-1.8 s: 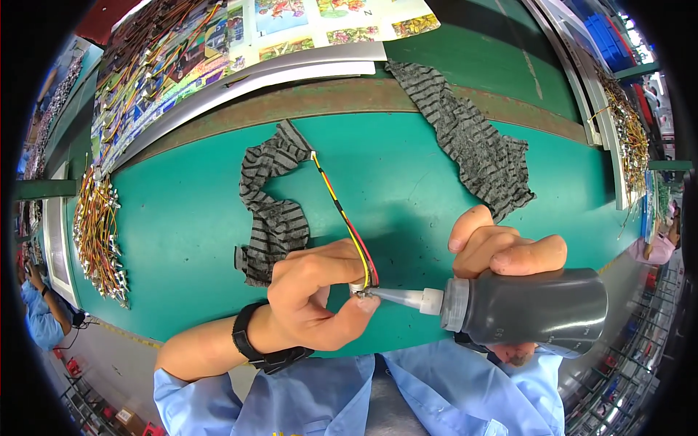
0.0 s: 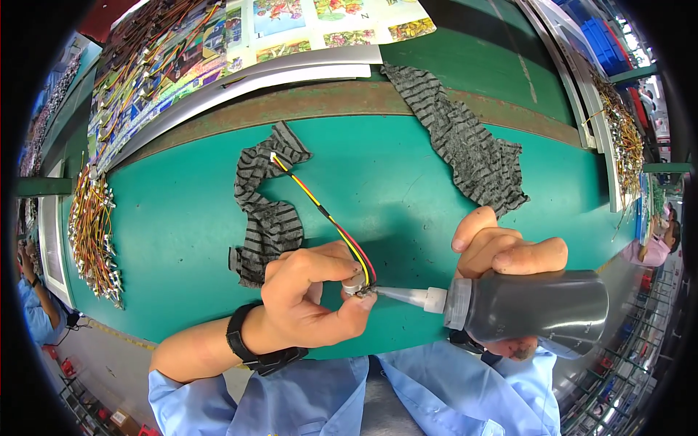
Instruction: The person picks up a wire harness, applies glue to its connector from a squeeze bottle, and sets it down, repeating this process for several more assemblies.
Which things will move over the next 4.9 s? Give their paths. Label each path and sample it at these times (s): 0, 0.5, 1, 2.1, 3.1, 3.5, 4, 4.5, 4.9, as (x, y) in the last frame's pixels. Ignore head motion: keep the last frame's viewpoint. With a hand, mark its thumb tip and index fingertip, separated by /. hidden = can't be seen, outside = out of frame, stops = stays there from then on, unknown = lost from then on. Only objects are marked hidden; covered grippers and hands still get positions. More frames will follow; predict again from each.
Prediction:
dark glue squeeze bottle: (519, 308) (516, 310) (520, 308) (524, 303) (525, 300) (536, 261) (367, 296) (405, 256) (398, 150)
yellow-red wire harness: (333, 221) (330, 221) (332, 222) (332, 222) (336, 222) (332, 223) (206, 245) (226, 237) (227, 236)
gray striped rag: (262, 207) (262, 207) (262, 207) (262, 207) (262, 207) (262, 207) (262, 207) (276, 219) (274, 212)
left hand: (368, 294)/(346, 270) (364, 294)/(346, 270) (361, 293)/(346, 269) (361, 293)/(346, 275) (358, 292)/(346, 272) (347, 293)/(340, 269) (233, 289)/(228, 273) (241, 286)/(241, 270) (247, 287)/(242, 274)
right hand: (485, 389)/(511, 264) (480, 387)/(506, 267) (479, 383)/(508, 265) (481, 380)/(510, 258) (480, 374)/(511, 254) (538, 323)/(506, 227) (324, 312)/(330, 242) (341, 286)/(356, 242) (355, 178)/(373, 164)

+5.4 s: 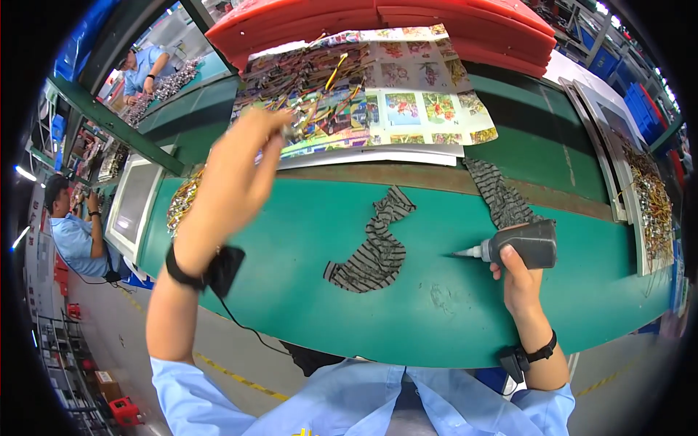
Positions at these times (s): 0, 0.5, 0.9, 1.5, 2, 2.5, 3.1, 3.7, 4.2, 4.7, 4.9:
dark glue squeeze bottle: (517, 246) (521, 248) (523, 248) (531, 238) (531, 244) (523, 244) (529, 257) (518, 258) (506, 270) (543, 278) (537, 291)
yellow-red wire harness: (318, 96) (323, 43) (329, 50) hidden hidden hidden hidden hidden hidden hidden hidden
yellow-red wire harness: hidden hidden hidden hidden hidden (256, 254) (349, 230) (434, 228) (437, 245) stops
left hand: (278, 143)/(288, 123) (296, 46)/(304, 38) (300, 53)/(307, 47) (199, 215)/(198, 212) (220, 237)/(212, 235) (236, 258)/(240, 259) (344, 290)/(348, 280) (436, 275)/(456, 261) (438, 296)/(454, 289) (436, 291)/(453, 282) (436, 292)/(455, 281)
right hand: (508, 244)/(502, 239) (553, 243)/(507, 249) (556, 243)/(510, 244) (558, 225)/(517, 236) (554, 228)/(514, 245) (546, 234)/(500, 242) (542, 262)/(507, 243) (525, 285)/(499, 230) (508, 298)/(475, 244) (565, 332)/(529, 256) (531, 356)/(529, 264)

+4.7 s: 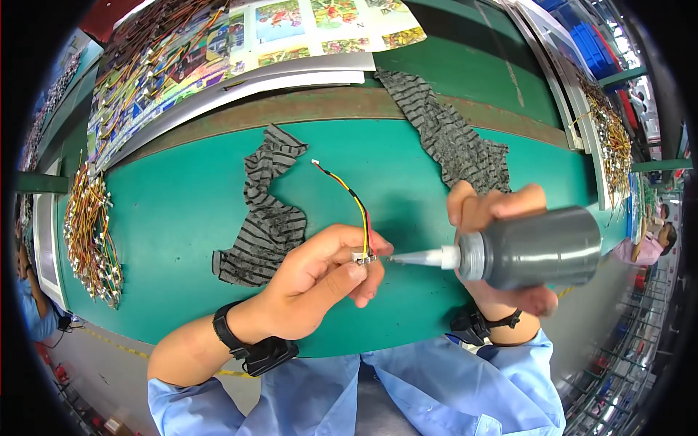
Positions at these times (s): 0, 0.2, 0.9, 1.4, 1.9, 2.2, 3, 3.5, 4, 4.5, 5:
dark glue squeeze bottle: (526, 251) (519, 272) (511, 285) (513, 286) (517, 279) (516, 281) (509, 286) (512, 281) stops
yellow-red wire harness: (356, 197) (351, 204) (346, 216) stops
left hand: (359, 270)/(382, 252) (360, 275)/(385, 253) (361, 286)/(381, 267) (361, 287)/(380, 268) (363, 288)/(382, 263) (361, 288)/(380, 268) (359, 287)/(380, 266) (356, 287)/(380, 263) stops
right hand: (558, 327)/(501, 215) (513, 363)/(504, 231) (493, 365)/(498, 247) (499, 360)/(500, 249) (503, 352)/(501, 243) (500, 355)/(500, 243) (484, 363)/(489, 252) (480, 357)/(493, 245) unknown

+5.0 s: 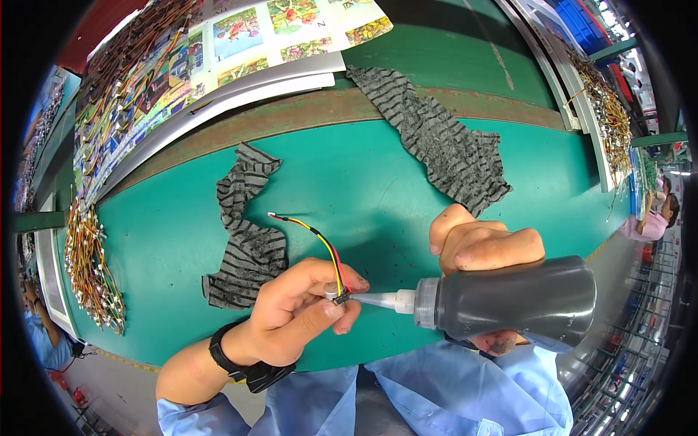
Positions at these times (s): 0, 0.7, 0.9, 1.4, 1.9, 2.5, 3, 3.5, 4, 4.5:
dark glue squeeze bottle: (499, 301) (502, 296) (500, 296) (511, 295) (520, 247) (467, 186) (304, 329) (323, 326) (431, 274) (470, 215)
yellow-red wire harness: (320, 237) (320, 235) (320, 235) (321, 233) (323, 225) (198, 257) (203, 263) (224, 253) (199, 256) (364, 291)
gray striped rag: (243, 229) (243, 229) (243, 229) (243, 229) (243, 229) (243, 229) (242, 230) (250, 230) (243, 237) (237, 252)
left hand: (335, 307)/(358, 283) (336, 304)/(359, 280) (333, 305)/(359, 281) (333, 304)/(361, 278) (332, 297)/(361, 266) (225, 331)/(237, 290) (229, 328)/(218, 301) (251, 315)/(245, 292) (226, 320)/(219, 295) (326, 332)/(340, 306)
right hand: (459, 373)/(475, 261) (459, 368)/(474, 258) (455, 363)/(473, 256) (478, 371)/(481, 254) (584, 301)/(483, 225) (518, 182)/(424, 178) (307, 319)/(266, 308) (315, 330)/(281, 301) (468, 323)/(372, 240) (512, 194)/(427, 197)

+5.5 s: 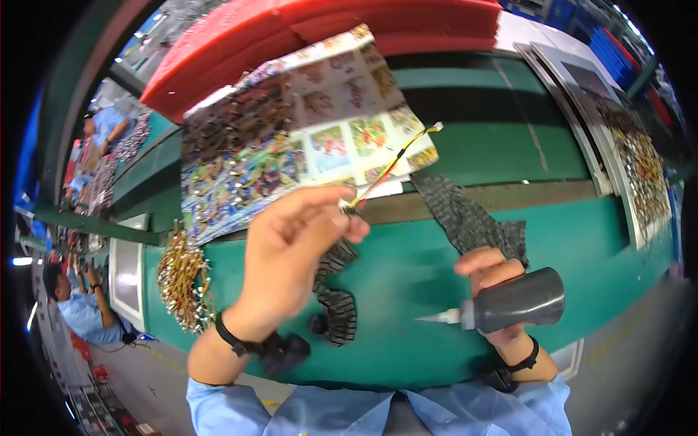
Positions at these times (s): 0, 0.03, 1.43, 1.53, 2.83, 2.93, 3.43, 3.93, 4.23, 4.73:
dark glue squeeze bottle: (510, 303) (510, 309) (495, 356) (496, 358) (505, 356) (521, 345) (501, 307) (493, 290) (494, 293) (514, 259)
yellow-red wire harness: (395, 161) (400, 176) (462, 234) (463, 234) (457, 235) (445, 235) (233, 74) (263, 77) (257, 84) hidden
left hand: (324, 198)/(335, 173) (344, 216)/(356, 188) (433, 287)/(440, 257) (434, 287)/(439, 257) (426, 295)/(436, 264) (395, 281)/(403, 250) (203, 92)/(210, 78) (237, 93)/(240, 86) (228, 95)/(229, 83) (180, 280)/(179, 273)
right hand: (517, 331)/(484, 273) (513, 345)/(486, 280) (472, 398)/(467, 334) (472, 398)/(469, 335) (485, 399)/(486, 334) (503, 385)/(497, 320) (499, 331)/(480, 286) (487, 311)/(476, 272) (486, 317)/(475, 274) (549, 248)/(496, 260)

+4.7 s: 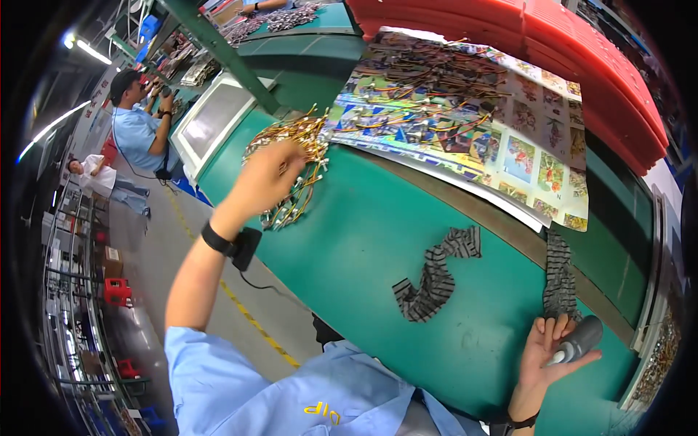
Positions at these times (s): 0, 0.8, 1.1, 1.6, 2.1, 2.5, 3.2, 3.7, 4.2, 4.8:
dark glue squeeze bottle: (579, 341) (567, 328) (562, 331) (523, 368) (517, 324) (342, 290) (338, 268) (332, 271) stops
yellow-red wire harness: hidden (284, 199) (316, 227) (443, 254) (470, 285) (475, 288) (470, 298) (478, 299) stops
left hand: (300, 161)/(302, 155) (273, 228)/(271, 224) (325, 261)/(334, 254) (426, 316)/(435, 300) (436, 323)/(438, 313) (438, 315)/(437, 308) (432, 320)/(436, 314) stops
right hand: (600, 350)/(568, 334) (593, 331)/(557, 326) (586, 334)/(552, 323) (504, 398)/(522, 331) (561, 328)/(497, 317) (385, 268)/(329, 303) (363, 250)/(322, 287) (369, 268)/(312, 294) (369, 279)/(326, 307) (341, 292)/(328, 329)

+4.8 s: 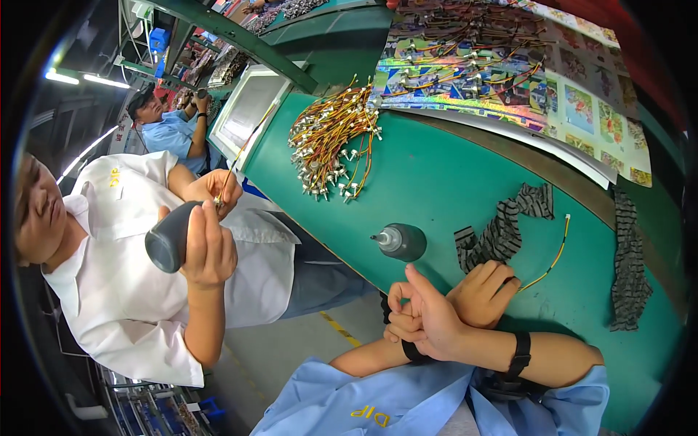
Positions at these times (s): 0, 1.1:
right hand: (412, 265)/(400, 308) (404, 276)/(400, 325)

